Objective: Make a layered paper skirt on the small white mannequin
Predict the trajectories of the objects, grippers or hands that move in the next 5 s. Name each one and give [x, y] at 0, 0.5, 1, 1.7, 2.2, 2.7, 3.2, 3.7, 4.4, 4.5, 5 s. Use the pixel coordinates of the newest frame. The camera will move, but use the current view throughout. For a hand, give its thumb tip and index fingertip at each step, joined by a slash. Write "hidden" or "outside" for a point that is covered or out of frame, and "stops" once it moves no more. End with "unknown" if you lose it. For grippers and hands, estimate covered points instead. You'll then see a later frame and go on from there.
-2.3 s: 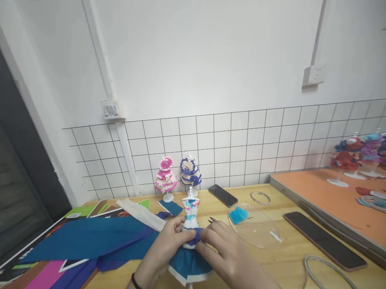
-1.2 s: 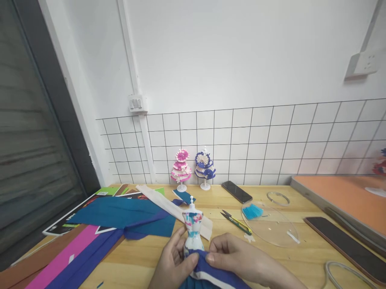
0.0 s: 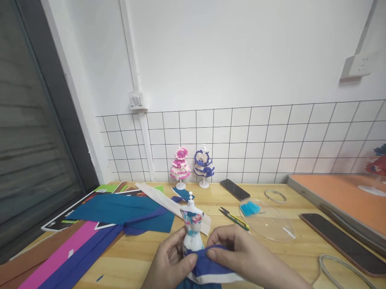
small white mannequin with teal skirt: [194, 239] [193, 239] [195, 241] [196, 240] [194, 240] [195, 239] [196, 243] [197, 243] [190, 240] [189, 239] [186, 236]
blue paper strip with white trim: [210, 266] [209, 266] [211, 273] [205, 268] [212, 272] [212, 271] [213, 273] [214, 274] [207, 271] [205, 259] [191, 254]
left hand: [194, 255]/[193, 226] [194, 252]/[193, 227] [196, 256]/[192, 228] [188, 243]/[194, 222] [201, 256]/[195, 230] [198, 256]/[195, 230] [199, 260]/[188, 217] [201, 260]/[191, 220] [193, 244]/[186, 219] [192, 240]/[184, 217] [189, 236]/[183, 217]
right hand: [206, 252]/[209, 257] [207, 256]/[209, 262] [202, 254]/[211, 262] [204, 252]/[213, 260] [201, 250]/[209, 260] [208, 258]/[212, 261] [208, 260]/[207, 263] [207, 257]/[210, 255] [203, 254]/[205, 251] [201, 266]/[199, 253] [193, 259]/[193, 273]

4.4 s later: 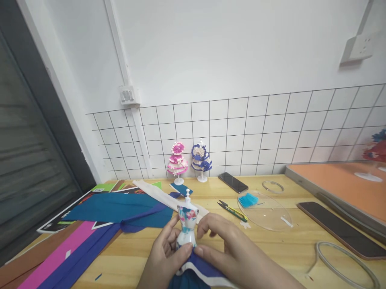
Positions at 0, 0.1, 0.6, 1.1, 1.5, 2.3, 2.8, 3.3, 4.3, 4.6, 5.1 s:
blue paper strip with white trim: [204, 268] [202, 255] [187, 251] [202, 264] [201, 271] [201, 265] [200, 262] [198, 264] [200, 264] [199, 265] [197, 271]
left hand: [189, 241]/[182, 214] [188, 237]/[180, 213] [184, 233]/[179, 213] [186, 237]/[174, 210] [189, 243]/[176, 211] [190, 245]/[181, 210] [189, 243]/[178, 210] stops
right hand: [199, 251]/[201, 248] [196, 264]/[195, 251] [188, 258]/[189, 271] [200, 233]/[205, 248] [199, 258]/[208, 261] [201, 250]/[200, 255] [201, 252]/[202, 252] [200, 255]/[197, 258] [194, 246]/[200, 249] [195, 246]/[202, 245] [191, 246]/[200, 245]

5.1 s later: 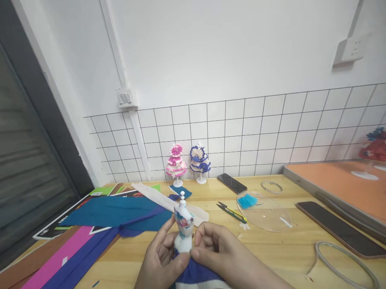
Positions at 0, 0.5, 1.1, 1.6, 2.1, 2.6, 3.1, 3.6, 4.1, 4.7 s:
small white mannequin with teal skirt: [184, 242] [180, 236] [179, 235] [184, 240] [186, 242] [187, 240] [186, 241] [188, 241] [189, 243] [190, 245]
blue paper strip with white trim: [196, 275] [182, 259] [184, 258] [192, 272] [193, 274] [194, 271] [191, 274] [194, 273] stops
left hand: [186, 249]/[176, 216] [182, 239]/[175, 217] [183, 239]/[184, 226] [185, 247]/[188, 233] [182, 252]/[175, 211] [181, 257]/[177, 214] [181, 257]/[177, 213] [185, 260]/[178, 214] [187, 263]/[180, 216] [184, 258]/[181, 216]
right hand: [189, 250]/[199, 249] [190, 257]/[187, 267] [189, 264]/[194, 283] [192, 245]/[200, 257] [188, 265]/[201, 259] [193, 256]/[199, 257] [194, 265]/[199, 268] [193, 263]/[192, 269] [196, 259]/[199, 264] [197, 261]/[200, 263]

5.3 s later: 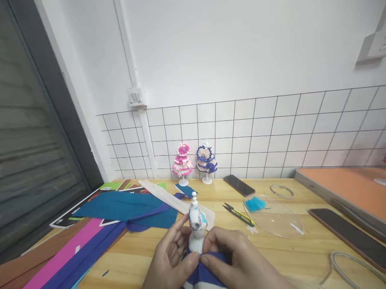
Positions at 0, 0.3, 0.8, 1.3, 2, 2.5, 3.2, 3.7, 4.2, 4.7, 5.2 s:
small white mannequin with teal skirt: [197, 242] [192, 237] [189, 233] [190, 234] [198, 240] [198, 243] [198, 240] [197, 238] stops
blue paper strip with white trim: [203, 273] [198, 263] [193, 257] [203, 263] [207, 269] [205, 270] [203, 267] [202, 265] stops
left hand: [194, 251]/[190, 214] [190, 244]/[185, 211] [185, 237]/[180, 211] [185, 237]/[180, 209] [196, 246]/[173, 209] [193, 248]/[167, 205] [194, 252]/[192, 237] [194, 252]/[190, 236] [193, 244]/[188, 231] [194, 245]/[189, 231] [196, 248]/[192, 232]
right hand: [204, 258]/[205, 261] [203, 257]/[204, 252] [197, 260]/[203, 281] [208, 234]/[209, 247] [201, 258]/[207, 258] [203, 262]/[204, 263] [205, 258]/[203, 262] [203, 256]/[201, 259] [202, 256]/[196, 263] [204, 257]/[202, 260] [204, 249]/[202, 255]

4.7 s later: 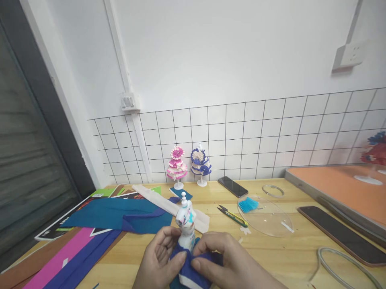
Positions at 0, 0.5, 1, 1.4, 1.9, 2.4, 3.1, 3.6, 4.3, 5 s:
blue paper strip with white trim: [191, 270] [193, 268] [191, 266] [189, 263] [187, 256] [187, 263] [190, 272] [189, 271] [188, 272] [191, 271]
left hand: [185, 250]/[181, 236] [187, 253]/[184, 237] [186, 253]/[184, 239] [183, 250]/[180, 237] [181, 247]/[178, 233] [182, 249]/[180, 234] [180, 253]/[170, 217] [177, 251]/[163, 208] [180, 250]/[166, 208] [182, 250]/[167, 212]
right hand: [195, 262]/[194, 265] [195, 254]/[194, 260] [195, 256]/[195, 259] [196, 254]/[192, 254] [186, 265]/[185, 280] [197, 259]/[191, 256] [190, 260]/[198, 262] [192, 256]/[197, 264] [194, 269]/[192, 272] [195, 259]/[194, 268]

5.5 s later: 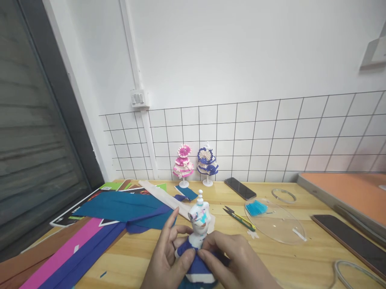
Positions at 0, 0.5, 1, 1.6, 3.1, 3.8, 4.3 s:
blue paper strip with white trim: [198, 265] [199, 264] [199, 262] [197, 258] [198, 254] stops
left hand: [188, 245]/[177, 209] [190, 243]/[174, 211] [192, 241]/[172, 211] [190, 240]/[172, 209] [191, 240]/[177, 214] [192, 240]/[179, 215] [189, 234]/[176, 212]
right hand: [204, 252]/[205, 262] [204, 251]/[210, 263] [203, 251]/[202, 264] [202, 249]/[199, 261] [202, 244]/[202, 253] [202, 245]/[211, 251] [202, 248]/[207, 252]

